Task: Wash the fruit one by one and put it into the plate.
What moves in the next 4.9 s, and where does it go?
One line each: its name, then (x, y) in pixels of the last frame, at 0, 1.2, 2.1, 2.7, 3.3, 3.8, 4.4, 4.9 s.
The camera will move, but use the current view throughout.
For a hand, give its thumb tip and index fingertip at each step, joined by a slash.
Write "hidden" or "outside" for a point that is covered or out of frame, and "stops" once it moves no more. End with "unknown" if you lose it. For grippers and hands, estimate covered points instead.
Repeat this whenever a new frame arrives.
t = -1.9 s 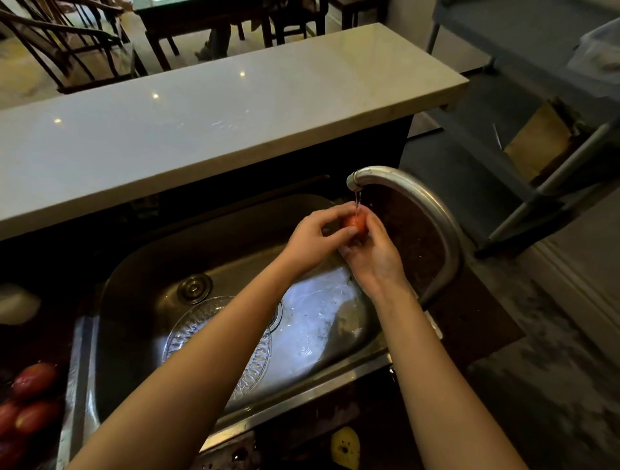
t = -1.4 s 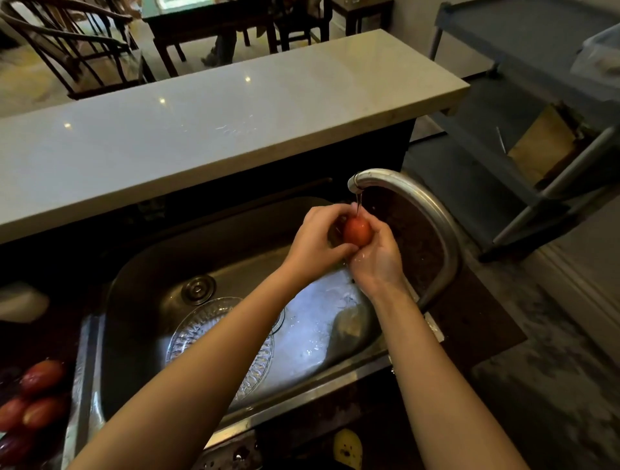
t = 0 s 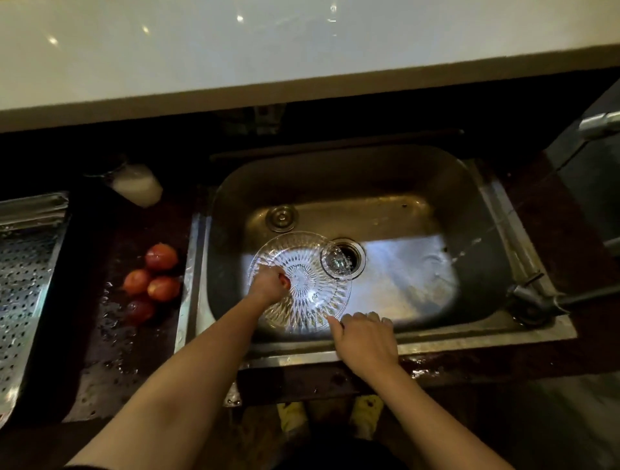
dark red plum: (139, 310) (132, 312) (283, 260) (499, 219) (529, 206) (533, 193) (533, 195) (535, 188)
left hand: (289, 291)/(284, 275) (157, 312)/(121, 295) (312, 273)/(286, 238) (512, 240)/(502, 204) (531, 223)/(520, 189) (530, 204)/(535, 170) (537, 209)/(531, 173) (531, 207)/(533, 167)
right hand: (331, 316)/(346, 326) (322, 320)/(333, 330) (323, 319)/(337, 333) (525, 220)/(484, 216) (542, 204)/(519, 198) (545, 172)/(512, 177) stops

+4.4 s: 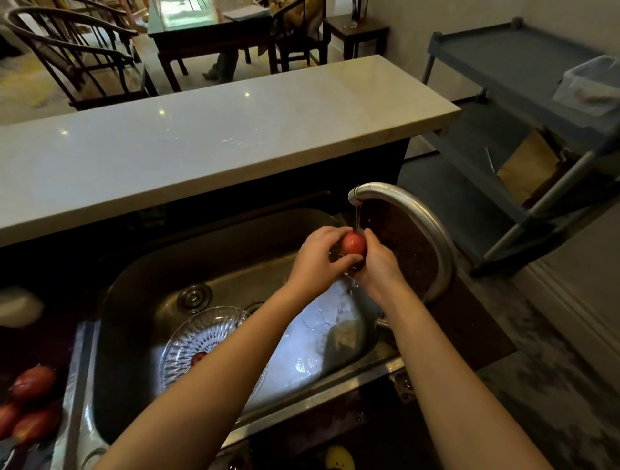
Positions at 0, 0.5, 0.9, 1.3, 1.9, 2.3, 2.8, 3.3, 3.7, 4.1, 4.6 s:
dark red plum: (353, 245) (350, 239) (356, 234) (347, 234) (355, 220) (292, 281) (233, 354) (236, 366) (239, 336) stops
red plum with yellow patch: (35, 425) (35, 425) (35, 425) (35, 425) (35, 425) (35, 425) (35, 425) (35, 425) (35, 425) (36, 423) (66, 395)
left hand: (360, 255)/(352, 227) (356, 254)/(350, 223) (366, 249)/(361, 216) (355, 249)/(349, 215) (361, 223)/(352, 212) (298, 276)/(290, 275) (238, 359)/(232, 348) (237, 362)/(232, 350) (124, 371)/(113, 350) (53, 424)/outside (88, 396)/(52, 392)
right hand: (364, 229)/(349, 229) (363, 226)/(349, 233) (367, 218)/(349, 226) (357, 217)/(341, 226) (371, 234)/(358, 227) (324, 311)/(328, 312) (240, 386)/(264, 387) (237, 393)/(264, 391) (233, 400)/(260, 406) (238, 398)/(263, 405) (238, 396)/(268, 410)

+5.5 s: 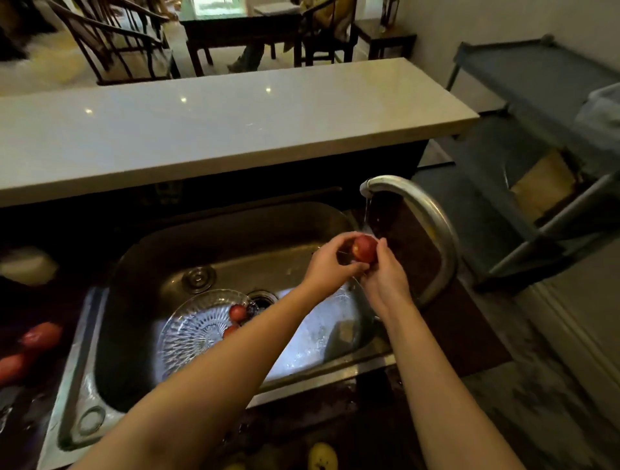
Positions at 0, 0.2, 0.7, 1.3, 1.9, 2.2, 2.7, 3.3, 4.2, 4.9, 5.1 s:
red plum with yellow patch: (364, 249) (365, 241) (355, 230) (359, 221) (363, 217) (365, 214) (362, 215) (309, 299) (195, 349) (197, 355) (197, 355)
left hand: (366, 267)/(362, 236) (370, 255)/(365, 227) (359, 241)/(354, 210) (362, 234)/(361, 199) (363, 207)/(364, 218) (384, 217)/(366, 201) (375, 206)/(379, 206) (315, 310)/(313, 292) (201, 348)/(196, 342) (71, 354)/(45, 328) (39, 371)/outside
right hand: (379, 240)/(360, 239) (381, 235)/(361, 227) (365, 215)/(345, 215) (373, 209)/(348, 205) (362, 203)/(351, 211) (384, 214)/(359, 217) (371, 211)/(353, 210) (333, 295)/(333, 304) (210, 385)/(236, 386) (217, 382)/(232, 380) (214, 381)/(234, 389)

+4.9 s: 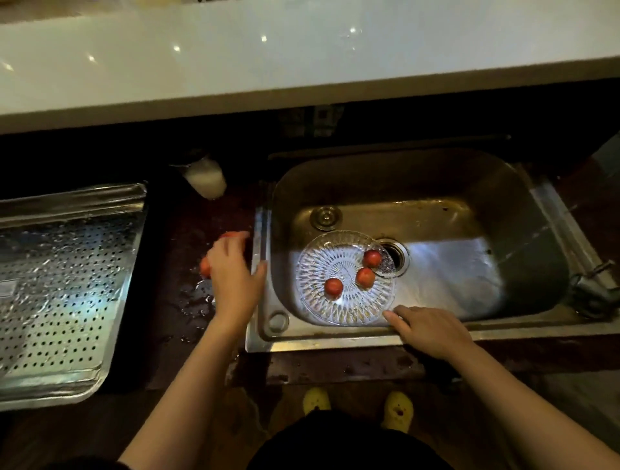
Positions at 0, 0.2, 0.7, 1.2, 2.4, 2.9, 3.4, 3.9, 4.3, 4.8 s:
red-orange plum: (206, 266) (213, 264) (283, 248) (500, 203) (572, 182) (552, 181) (517, 191) (351, 263) (331, 265) (347, 247)
left hand: (265, 262)/(245, 234) (232, 272)/(192, 250) (303, 254)/(286, 238) (518, 225)/(513, 189) (598, 187)/(600, 162) (572, 189)/(574, 158) (469, 191)/(473, 181) (279, 304)/(264, 277) (283, 295)/(259, 274) (282, 295)/(258, 272)
right hand: (385, 313)/(388, 315) (384, 311)/(392, 323) (381, 311)/(392, 321) (536, 192)/(499, 191) (610, 162)/(580, 160) (589, 154)/(554, 163) (531, 173)/(524, 173) (351, 274)/(346, 254) (328, 273)/(326, 258) (277, 232)/(275, 216)

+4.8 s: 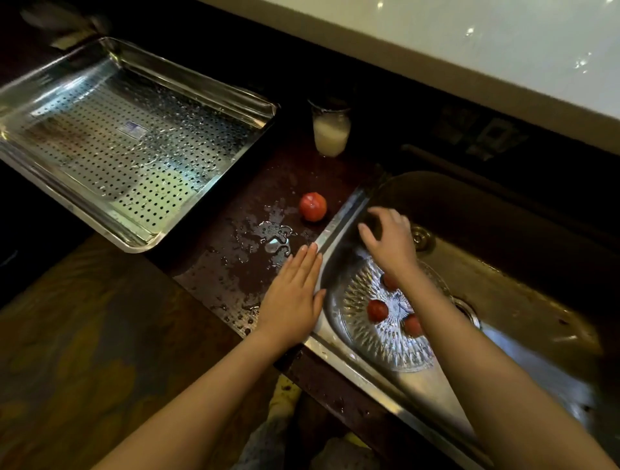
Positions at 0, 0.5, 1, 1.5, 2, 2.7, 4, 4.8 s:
large red plum: (312, 206) (316, 204) (383, 195) outside outside outside outside outside
left hand: (326, 285)/(320, 249) (325, 286)/(319, 248) (363, 192)/(382, 183) outside outside outside outside outside
right hand: (361, 223)/(370, 208) (303, 218)/(310, 191) (370, 220)/(380, 169) outside outside outside outside outside

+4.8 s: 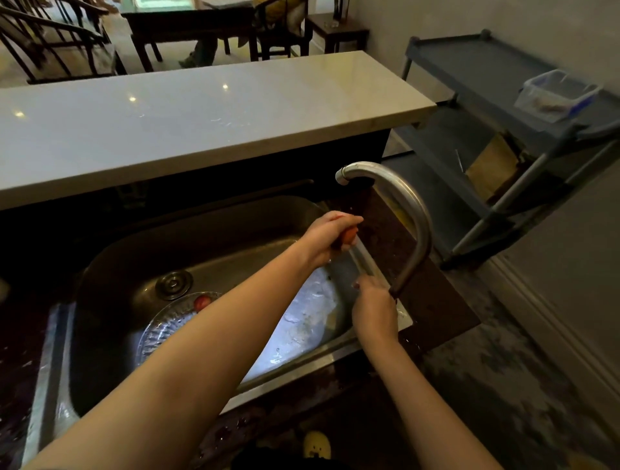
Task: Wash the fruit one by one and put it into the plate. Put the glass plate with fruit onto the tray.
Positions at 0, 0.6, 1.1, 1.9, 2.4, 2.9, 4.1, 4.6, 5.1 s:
red-orange plum: (215, 338) (215, 338) (215, 338) (215, 338) (216, 328) (217, 292) outside outside outside
dark red plum: (224, 317) (224, 317) (224, 317) (224, 317) (216, 308) (217, 271) outside outside outside
red plum with yellow patch: (182, 364) (182, 364) (182, 364) hidden hidden hidden hidden outside outside
red-orange plum: (202, 303) (202, 303) (202, 303) (202, 303) (203, 298) (203, 263) outside outside outside
large red plum: (347, 233) (286, 252) (194, 335) (192, 328) (197, 320) (192, 288) outside outside outside
clear cut-glass plate: (190, 345) (190, 345) (190, 345) (194, 344) (193, 336) (196, 304) outside outside outside
metal faucet handle: (362, 284) (368, 291) (373, 296) hidden hidden hidden hidden hidden hidden
left hand: (360, 219)/(355, 221) (300, 261)/(292, 257) (212, 339)/(200, 335) (217, 328)/(190, 298) (216, 315)/(206, 290) (209, 280)/(201, 254) outside outside outside
right hand: (365, 292)/(354, 282) (340, 293)/(335, 275) (259, 331)/(257, 319) (239, 329)/(242, 327) (235, 301)/(230, 315) (234, 257)/(238, 274) outside outside outside

